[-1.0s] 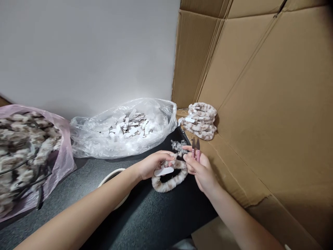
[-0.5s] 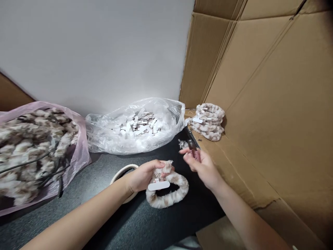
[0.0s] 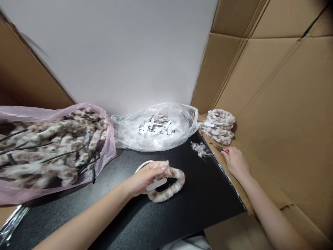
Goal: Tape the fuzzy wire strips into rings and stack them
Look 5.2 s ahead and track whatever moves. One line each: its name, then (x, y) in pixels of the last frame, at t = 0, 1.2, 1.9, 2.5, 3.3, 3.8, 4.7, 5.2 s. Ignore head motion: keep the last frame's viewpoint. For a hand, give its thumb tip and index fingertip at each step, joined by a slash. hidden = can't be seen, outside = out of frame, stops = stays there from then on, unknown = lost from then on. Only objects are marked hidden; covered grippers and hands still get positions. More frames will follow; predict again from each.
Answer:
fuzzy wire ring with white tag: (166, 183) (148, 183) (148, 189) (145, 196) (122, 150) (127, 152) (136, 155) (138, 158)
pink thread snips: (222, 150) (227, 158) stops
white tape roll: (147, 174) (147, 174) (147, 174) (147, 174) (145, 171) (149, 170) (141, 166) (143, 168)
left hand: (168, 167)/(167, 175) (147, 163)/(152, 167) (151, 171)/(155, 176) (150, 174)/(154, 185) (124, 150)/(127, 151) unknown
right hand: (223, 151)/(224, 153) (152, 165)/(151, 162) (150, 167)/(147, 167) (148, 171)/(149, 175) (148, 185)/(150, 182) (159, 165)/(156, 166) (149, 176)/(155, 165) (150, 178)/(157, 168)

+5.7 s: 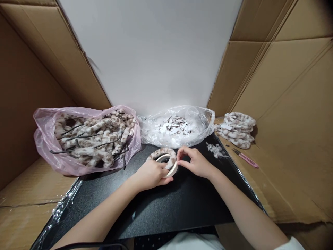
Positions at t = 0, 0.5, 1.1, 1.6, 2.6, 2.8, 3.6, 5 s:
fuzzy wire ring with white tag: (162, 156) (159, 154) (156, 154) (156, 152) (158, 152) (160, 157) (147, 150) (159, 153)
white tape roll: (166, 165) (167, 164) (164, 161) (159, 160) (158, 162) (159, 168) (151, 156) (150, 158)
strip of white tape: hidden (181, 165) (183, 166) (178, 163) (171, 167) (169, 172) (202, 158) (177, 155)
left hand: (170, 178)/(161, 177) (170, 174)/(161, 174) (166, 169)/(157, 173) (166, 165)/(156, 172) (163, 164)/(155, 173) (164, 169)/(156, 178) (157, 164)/(152, 167) (178, 158)/(178, 152)
right hand: (177, 162)/(179, 160) (185, 162)/(189, 158) (194, 164)/(198, 163) (196, 162)/(197, 159) (173, 170)/(172, 171) (176, 174)/(174, 178) (204, 159)/(207, 159) (175, 154)/(190, 136)

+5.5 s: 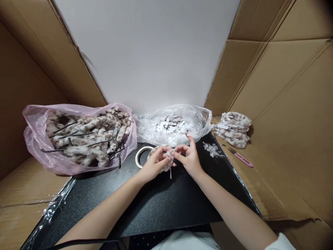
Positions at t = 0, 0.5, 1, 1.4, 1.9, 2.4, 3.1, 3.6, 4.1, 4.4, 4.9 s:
fuzzy wire ring with white tag: (162, 157) (164, 160) (169, 156) (169, 154) (166, 155) (167, 159) (168, 157) (168, 157) (168, 155) stops
strip of white tape: (173, 154) (177, 163) (175, 166) (176, 165) (178, 147) (178, 150) (180, 148) (179, 148) (178, 165) (172, 169) (174, 168)
left hand: (174, 157)/(171, 152) (172, 157)/(167, 154) (173, 157)/(171, 155) (173, 156)/(173, 155) (170, 152)/(171, 159) (169, 153)/(174, 165) (170, 156)/(174, 164) (172, 158)/(167, 156) (173, 157)/(165, 155) (172, 158)/(168, 156) (173, 157)/(169, 155)
right hand: (175, 151)/(185, 135) (176, 161)/(178, 166) (169, 159)/(174, 168) (171, 156)/(175, 165) (184, 152)/(182, 144) (176, 155)/(183, 142) (178, 155)/(184, 143) (178, 153)/(185, 142) (183, 156)/(180, 163) (168, 161)/(173, 168) (170, 159)/(174, 168)

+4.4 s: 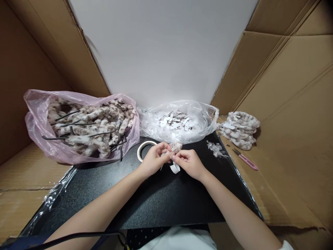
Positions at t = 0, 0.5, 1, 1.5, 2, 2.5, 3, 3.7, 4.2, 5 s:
fuzzy wire ring with white tag: (173, 151) (173, 150) (175, 151) (175, 150) (174, 150) (175, 159) (184, 181) (181, 170) (178, 168) (172, 166)
strip of white tape: (175, 165) (177, 165) (176, 165) (176, 164) (175, 164) (172, 177) (179, 176) (177, 162) (175, 159) (173, 161)
left hand: (176, 155)/(171, 152) (177, 153)/(173, 151) (178, 154)/(174, 153) (177, 155)/(173, 153) (175, 152)/(172, 154) (178, 166)/(177, 170) (182, 190)/(185, 192) (175, 174)/(180, 176) (178, 168)/(176, 171) (178, 165)/(172, 171)
right hand: (171, 158)/(175, 165) (173, 155)/(176, 165) (174, 155)/(179, 165) (175, 154)/(180, 164) (174, 155)/(181, 164) (184, 155)/(183, 152) (180, 179)/(178, 176) (179, 166)/(184, 155) (177, 164)/(182, 156) (177, 166)/(180, 159)

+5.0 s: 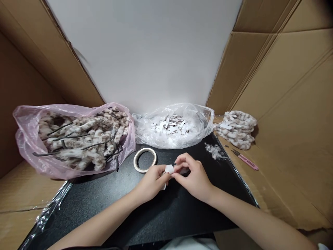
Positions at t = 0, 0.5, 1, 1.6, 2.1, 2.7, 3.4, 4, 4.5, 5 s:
fuzzy wire ring with white tag: (169, 174) (172, 174) (172, 173) (175, 176) (174, 175) (176, 176) (174, 172) (177, 178) (178, 174) (181, 184)
strip of white tape: (170, 169) (173, 177) (175, 181) (174, 174) (174, 169) (174, 167) (172, 171) (177, 183) (177, 180) hidden
left hand: (175, 172)/(169, 179) (170, 177)/(169, 181) (175, 182)/(170, 191) (175, 182)/(175, 185) (175, 184)/(178, 183) (178, 178)/(173, 180) (178, 173)/(171, 175) (175, 179)/(175, 186) (178, 173)/(169, 186) (179, 185)/(173, 184)
right hand: (174, 174)/(176, 166) (179, 180)/(180, 179) (183, 193)/(180, 187) (177, 177)/(175, 175) (174, 175)/(177, 163) (176, 173)/(178, 164) (177, 175)/(177, 170) (184, 181)/(183, 183) (185, 184)/(184, 181) (174, 175)/(176, 179)

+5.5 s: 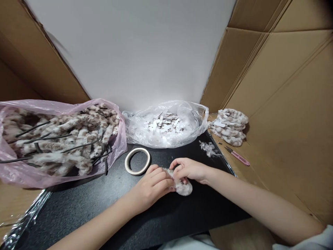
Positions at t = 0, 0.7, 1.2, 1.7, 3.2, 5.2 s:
fuzzy wire ring with white tag: (177, 183) (172, 174) (171, 173) (169, 174) (169, 168) (229, 121)
left hand: (173, 188)/(175, 185) (169, 179)/(170, 179) (172, 179)/(167, 182) (169, 178)/(166, 177) (159, 158)/(161, 166) (141, 167)/(140, 170)
right hand: (174, 181)/(171, 170) (173, 171)/(175, 171) (167, 179)/(176, 164) (169, 181)/(175, 170) (173, 148)/(179, 162) (225, 135)/(225, 124)

